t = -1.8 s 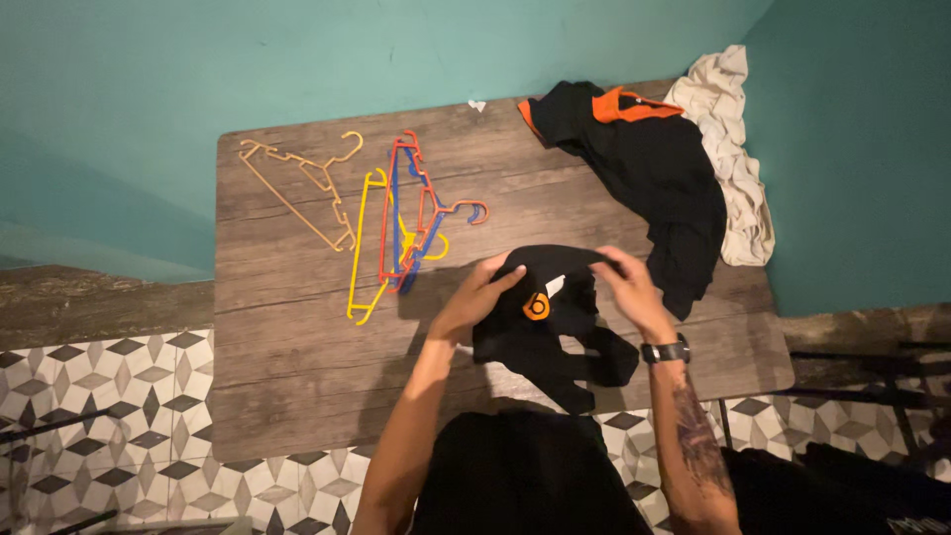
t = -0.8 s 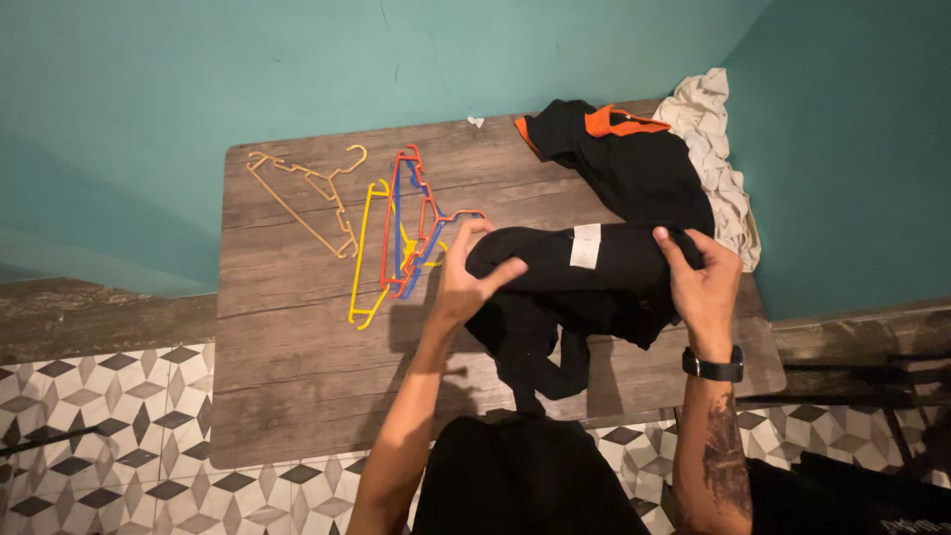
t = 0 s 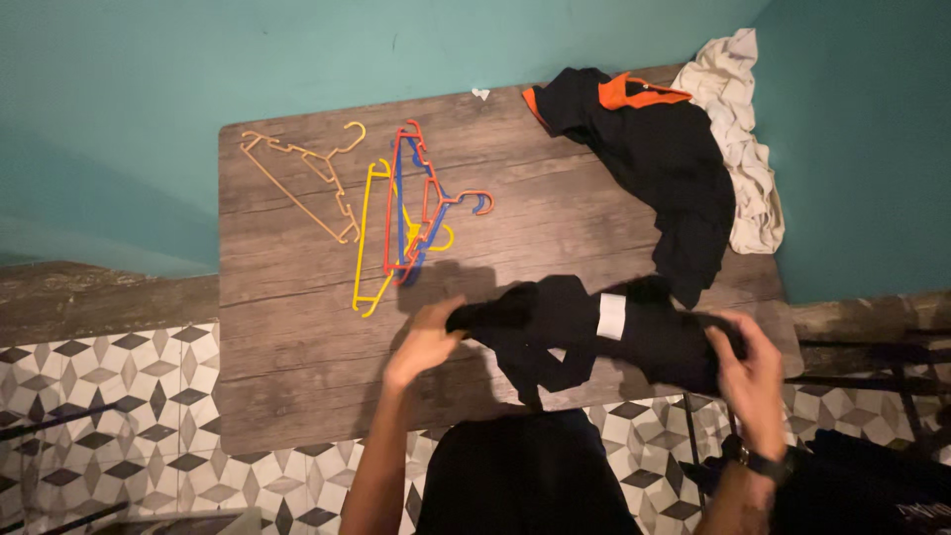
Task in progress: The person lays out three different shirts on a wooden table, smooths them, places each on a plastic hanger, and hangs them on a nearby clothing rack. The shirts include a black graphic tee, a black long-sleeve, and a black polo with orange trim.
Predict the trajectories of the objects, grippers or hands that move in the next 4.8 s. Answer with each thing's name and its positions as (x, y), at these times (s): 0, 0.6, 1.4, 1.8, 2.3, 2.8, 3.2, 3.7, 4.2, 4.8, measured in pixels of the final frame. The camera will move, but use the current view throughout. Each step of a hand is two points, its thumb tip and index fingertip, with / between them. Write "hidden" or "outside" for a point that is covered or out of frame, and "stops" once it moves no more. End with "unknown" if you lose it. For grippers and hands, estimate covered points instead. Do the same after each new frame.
black long-sleeve shirt with orange logo: (587, 330) (550, 251) (535, 232) (559, 236) (539, 268) (527, 270) (515, 269) (511, 266) (524, 268) (522, 261)
left hand: (471, 332)/(466, 301) (477, 206)/(453, 188) (512, 338)/(520, 308) (450, 311)/(453, 297) (524, 364)/(507, 325) (519, 364)/(498, 359) (440, 342)/(424, 341) (448, 350)/(430, 347) (454, 348)/(432, 342) (456, 346)/(430, 336)
right hand: (715, 332)/(713, 315) (640, 165)/(651, 153) (591, 324)/(612, 303) (675, 289)/(670, 290) (606, 329)/(608, 324) (574, 359)/(603, 355) (599, 382)/(609, 370) (588, 350)/(609, 329) (623, 329)/(618, 321) (652, 311)/(646, 308)

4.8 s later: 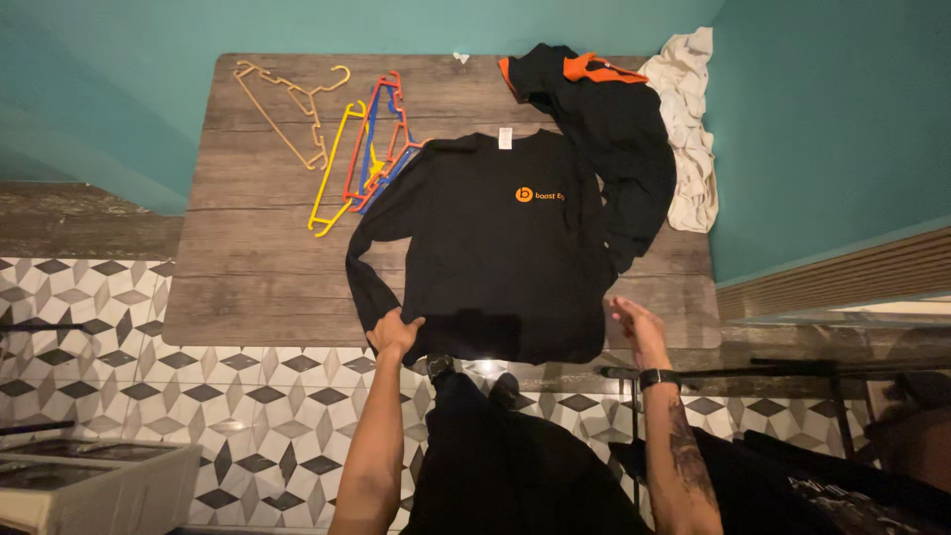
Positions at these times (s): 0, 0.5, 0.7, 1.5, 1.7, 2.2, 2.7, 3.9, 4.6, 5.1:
black long-sleeve shirt with orange logo: (498, 242) (500, 247) (497, 242) (502, 243) (506, 245) (526, 249) (530, 247) (537, 248) stops
left hand: (423, 320)/(399, 308) (426, 324)/(406, 317) (425, 322)/(405, 315) (428, 323)/(404, 316) (420, 309)/(394, 310) (386, 309)/(363, 308) (337, 291)/(321, 294) (394, 250)/(379, 258) (411, 251)/(398, 250) (396, 202)/(383, 190)
right hand: (618, 300)/(614, 298) (604, 288)/(602, 287) (625, 280)/(637, 276) (663, 283)/(696, 263) (576, 306)/(609, 269) (533, 324)/(577, 278) (537, 322)/(582, 277) (536, 324)/(588, 282) stops

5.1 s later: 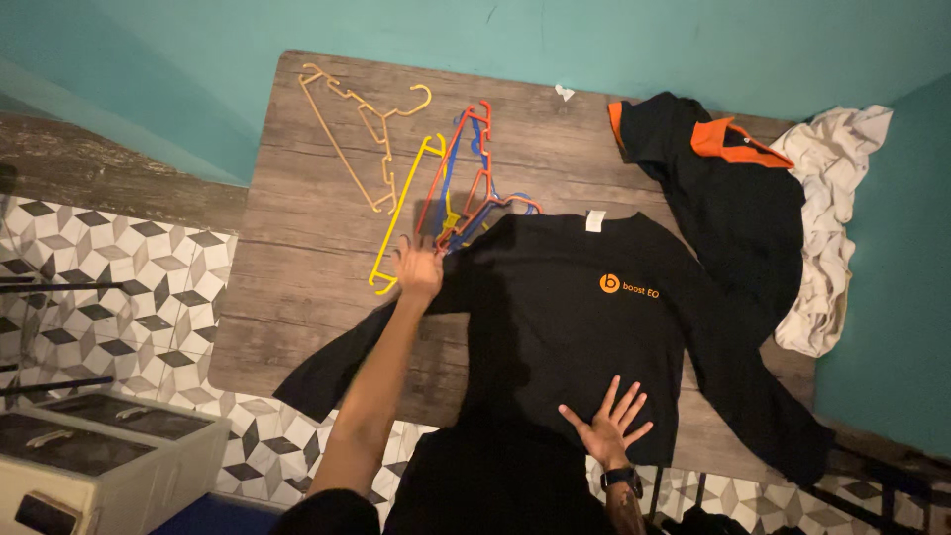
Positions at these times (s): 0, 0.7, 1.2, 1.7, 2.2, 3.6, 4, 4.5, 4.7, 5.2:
black long-sleeve shirt with orange logo: (576, 330) (576, 330) (576, 330) (576, 330) (576, 330) (550, 348) (564, 364) (557, 379) stops
orange plastic hanger: (467, 184) (449, 170) (458, 219) (574, 382) (689, 458) (716, 356) (724, 293) (626, 211) (582, 232) (569, 268)
left hand: (438, 255)/(428, 241) (435, 221)/(426, 230) (404, 284)/(412, 296) (476, 370)/(466, 386) (596, 406)/(546, 407) (577, 286)/(576, 269) (595, 304)/(599, 282) (594, 319)/(602, 313) stops
right hand: (557, 404)/(622, 375) (560, 409)/(622, 379) (573, 411)/(628, 378) (593, 393)/(627, 351) (676, 439)/(668, 429) (739, 384)/(737, 378) (745, 337)/(743, 330) (653, 253)/(646, 249) (611, 261)/(606, 256) (599, 275)/(594, 269)

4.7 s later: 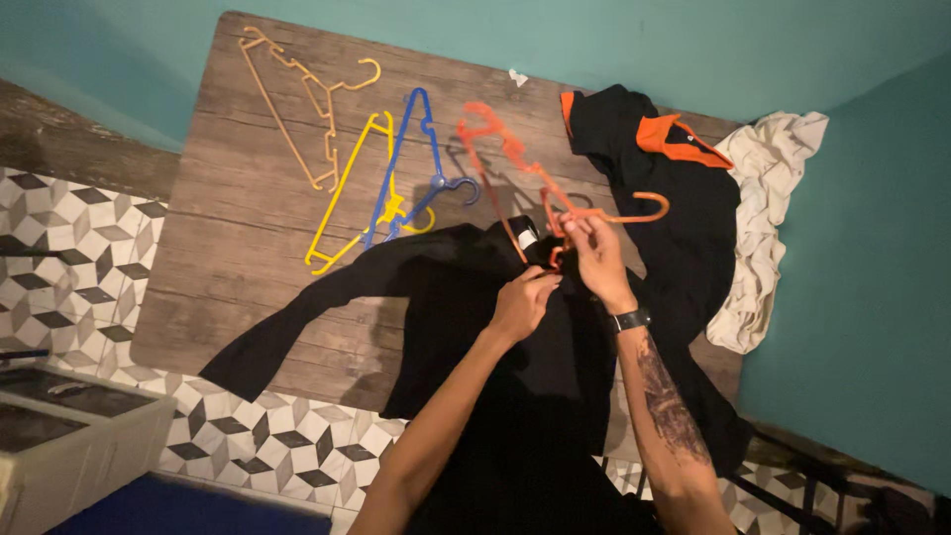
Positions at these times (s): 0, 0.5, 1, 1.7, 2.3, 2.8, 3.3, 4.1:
orange plastic hanger: (535, 196) (523, 234) (522, 236) (557, 247) (567, 260) (574, 259) (573, 264) (584, 244)
left hand: (550, 287)/(559, 279) (554, 285)/(560, 278) (572, 298)/(570, 295) (518, 265)/(502, 274) (496, 256)/(488, 232) (473, 234)/(479, 231) (500, 243)/(496, 231) (518, 242)/(515, 219)
right hand: (570, 225)/(565, 219) (558, 239)/(555, 231) (545, 248)/(540, 241) (590, 257)/(584, 251) (592, 266)/(590, 260) (603, 273)/(603, 265) (598, 274)/(597, 270) (593, 249)/(599, 237)

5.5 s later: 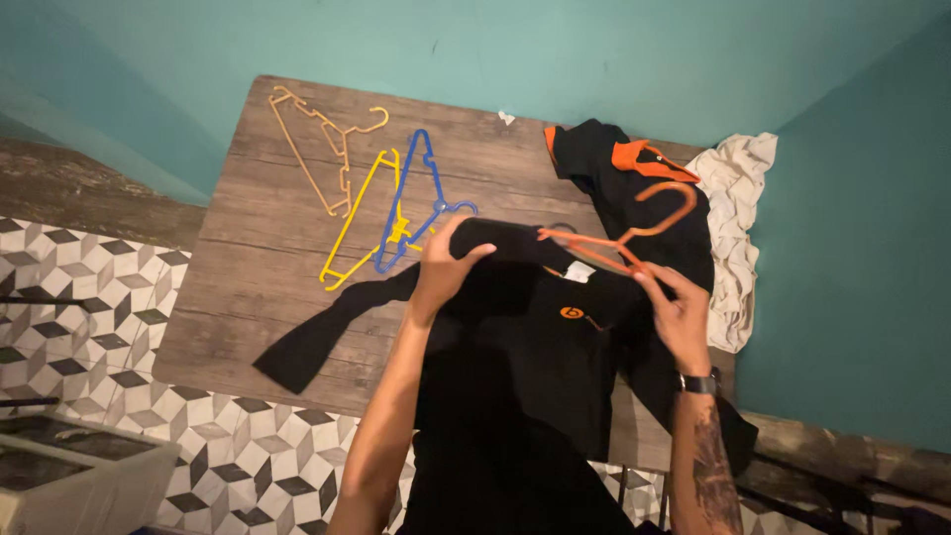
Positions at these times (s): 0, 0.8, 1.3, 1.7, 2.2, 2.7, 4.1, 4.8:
black long-sleeve shirt with orange logo: (523, 342) (542, 363) (579, 382) (594, 367) (689, 359) (752, 354) (683, 396) (747, 417)
orange plastic hanger: (606, 254) (677, 297) (753, 350) (762, 349) outside outside (744, 332) (885, 377)
left hand: (493, 247)/(478, 225) (451, 300)/(438, 281) (488, 286)/(483, 273) (481, 284)/(478, 263) (415, 279)/(423, 267) (397, 318)/(392, 300) (646, 292)/(637, 274) (695, 285)/(695, 260)
right hand: (641, 276)/(642, 267) (719, 329)/(726, 317) (799, 387)/(807, 378) (809, 390)/(821, 385) outside outside (823, 423)/(851, 382) outside

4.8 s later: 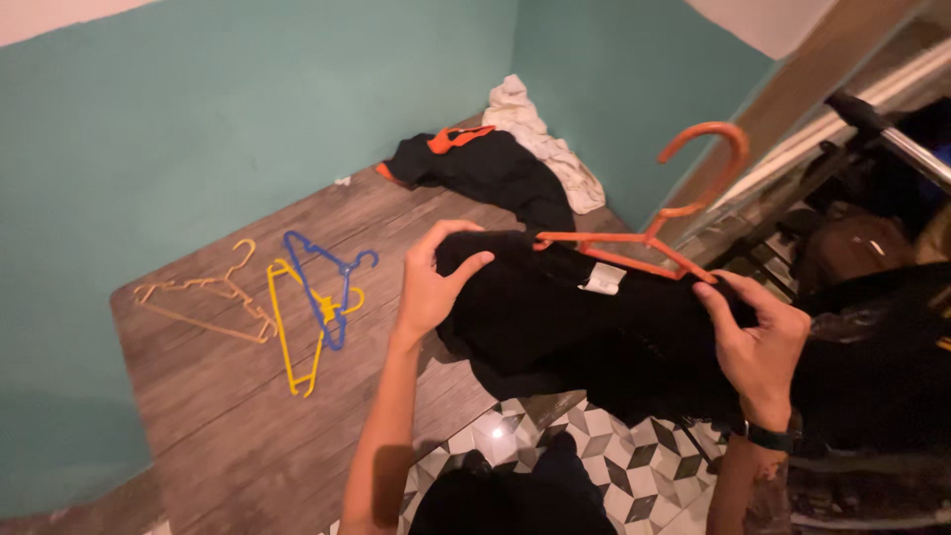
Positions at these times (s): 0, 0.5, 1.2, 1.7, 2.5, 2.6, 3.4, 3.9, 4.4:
black long-sleeve shirt with orange logo: (580, 334) (684, 342) (804, 380) (848, 427) (777, 382) (771, 367) (771, 343) (796, 328) (821, 340)
orange plastic hanger: (636, 253) (839, 286) outside outside (913, 352) (893, 336) (836, 312) (874, 306) (903, 298)
left hand: (490, 256)/(479, 235) (575, 244)/(582, 236) (608, 274)/(614, 261) (644, 285)/(647, 242) (792, 234)/(803, 213) (790, 223)/(800, 203) (799, 217)/(816, 201) (851, 229)/(871, 221) (892, 247)/(916, 242)
right hand: (705, 285)/(722, 274) (913, 365)/(931, 362) outside outside (926, 448)/outside (900, 434)/(935, 426) (814, 380)/(845, 372) (848, 349)/(885, 336) (869, 321)/(923, 306)

